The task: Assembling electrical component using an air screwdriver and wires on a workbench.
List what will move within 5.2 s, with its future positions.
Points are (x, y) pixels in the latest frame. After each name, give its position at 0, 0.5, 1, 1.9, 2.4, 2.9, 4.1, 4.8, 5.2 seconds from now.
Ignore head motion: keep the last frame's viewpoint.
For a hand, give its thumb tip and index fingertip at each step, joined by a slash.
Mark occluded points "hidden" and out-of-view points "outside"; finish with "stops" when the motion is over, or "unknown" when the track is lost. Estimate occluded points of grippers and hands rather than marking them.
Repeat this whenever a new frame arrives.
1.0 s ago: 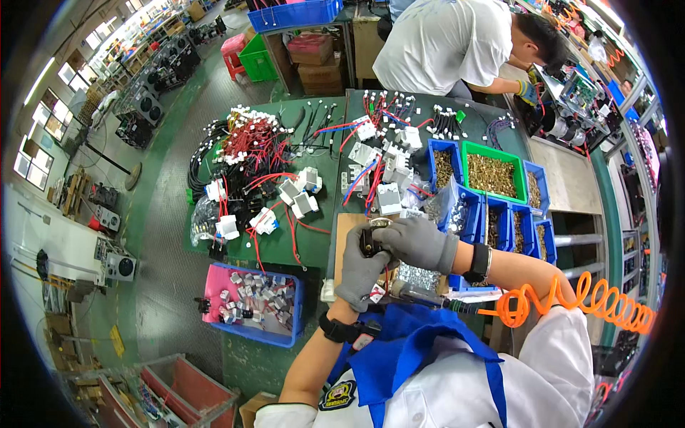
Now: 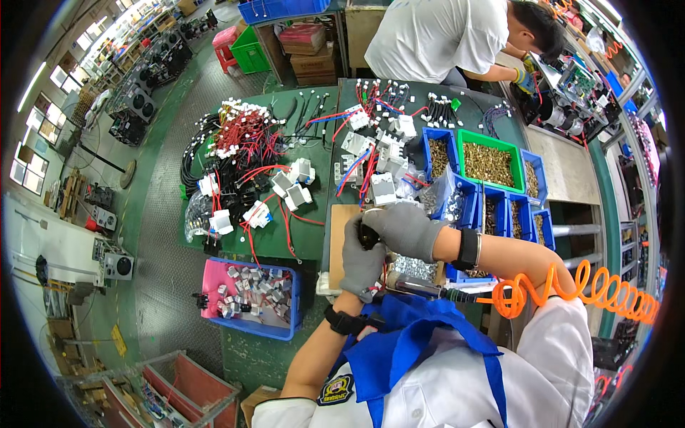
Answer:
black electrical component with red wires: (367, 234) (375, 246) (361, 257) (378, 250) (382, 249) (381, 249) (375, 232) (377, 236) (372, 242)
left hand: (379, 243)/(366, 217) (378, 261)/(374, 232) (366, 273)/(361, 245) (387, 262)/(379, 232) (389, 259)/(379, 229) (390, 263)/(380, 232) (389, 245)/(379, 217) (386, 252)/(373, 219) (380, 254)/(367, 227)
right hand: (386, 233)/(372, 223) (398, 222)/(388, 218) (419, 265)/(415, 263) (395, 253)/(385, 234) (396, 258)/(389, 232) (397, 257)/(385, 235) (393, 241)/(378, 225) (390, 241)/(384, 224) (384, 245)/(379, 231)

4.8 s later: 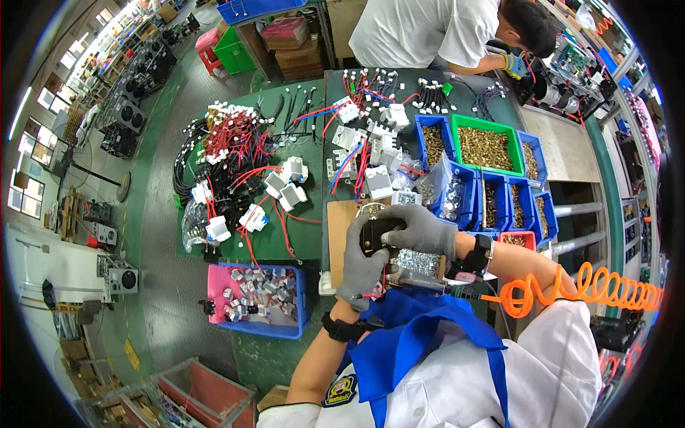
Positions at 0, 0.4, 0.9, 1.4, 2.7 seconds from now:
black electrical component with red wires: (375, 234) (370, 240) (370, 242) (371, 244) (367, 248)
right hand: (389, 238)/(382, 220) (383, 244)/(377, 228) (385, 246)/(380, 227) (388, 245)/(388, 211) (389, 255)/(377, 243)

